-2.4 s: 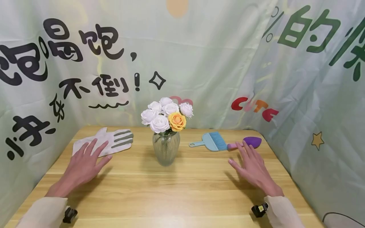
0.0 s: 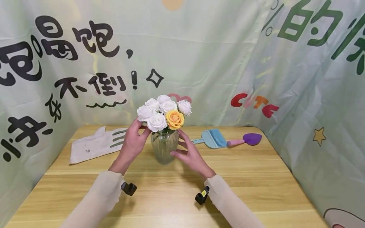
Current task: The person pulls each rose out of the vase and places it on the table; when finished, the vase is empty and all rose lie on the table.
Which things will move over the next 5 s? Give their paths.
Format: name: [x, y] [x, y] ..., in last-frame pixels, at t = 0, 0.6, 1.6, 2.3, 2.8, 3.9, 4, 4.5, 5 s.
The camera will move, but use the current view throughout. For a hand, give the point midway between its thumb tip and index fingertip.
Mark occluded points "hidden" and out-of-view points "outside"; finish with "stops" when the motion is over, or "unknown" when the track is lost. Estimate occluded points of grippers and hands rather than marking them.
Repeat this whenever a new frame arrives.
white rose: [144, 113] [124, 92] [63, 62] [87, 123] [95, 153] [102, 160] stops
left hand: [154, 122] [140, 106] [85, 80] [85, 140] [95, 168] [91, 173] [88, 170] [102, 133] [140, 123]

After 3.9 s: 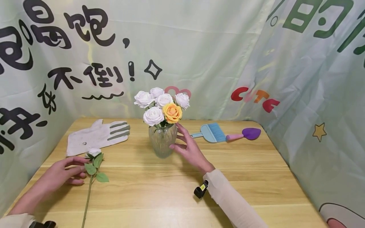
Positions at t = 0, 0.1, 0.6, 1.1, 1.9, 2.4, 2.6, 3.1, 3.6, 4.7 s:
white rose: [143, 99] [143, 99] [143, 99] [143, 99] [147, 99] [120, 65] [105, 45] [86, 63] [113, 124] [122, 147]
left hand: [88, 166] [85, 163] [99, 126] [137, 116] [153, 115] [135, 86] [122, 71] [100, 87] [118, 140] [119, 159]

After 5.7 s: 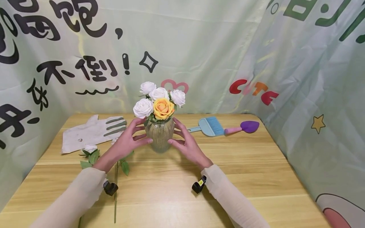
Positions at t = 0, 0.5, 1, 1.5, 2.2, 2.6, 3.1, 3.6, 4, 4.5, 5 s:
white rose: [178, 98] [178, 98] [177, 97] [180, 90] [240, 41] [293, 40] [292, 94] [269, 132] [264, 141] stops
right hand: [173, 129] [177, 124] [177, 114] [177, 106] [224, 58] [275, 61] [289, 112] [275, 145] [272, 152] [270, 152] [264, 124]

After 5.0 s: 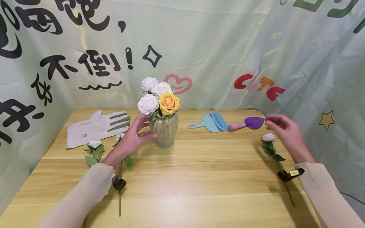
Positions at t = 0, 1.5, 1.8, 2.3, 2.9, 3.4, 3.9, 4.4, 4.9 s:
orange rose: [169, 103] [155, 105] [153, 104] [193, 73] [293, 34] [281, 75] [254, 121] [250, 137] [249, 137]
right hand: [270, 121] [164, 116] [162, 115] [189, 91] [267, 58] [279, 94] [261, 134] [256, 147] [261, 144]

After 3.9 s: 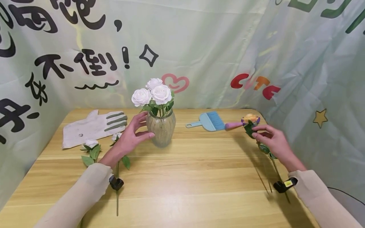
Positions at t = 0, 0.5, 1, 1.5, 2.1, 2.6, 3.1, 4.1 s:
orange rose: [250, 120] [246, 135] stops
white rose: [161, 94] [161, 94] [161, 94] [161, 94] [161, 94] [161, 94] [164, 90] [252, 44]
right hand: [258, 132] [252, 145] [257, 142] [255, 120] [199, 109] [168, 111] [164, 104] [234, 59]

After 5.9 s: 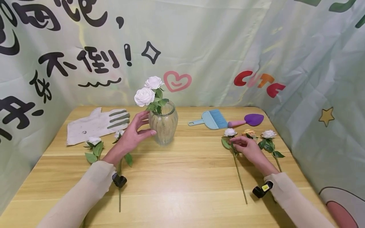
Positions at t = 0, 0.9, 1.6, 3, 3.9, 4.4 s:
white rose: [144, 97] [144, 97] [144, 97] [182, 58] [233, 94] [214, 127]
right hand: [235, 144] [231, 112] [170, 103] [183, 77] [235, 108] [219, 137]

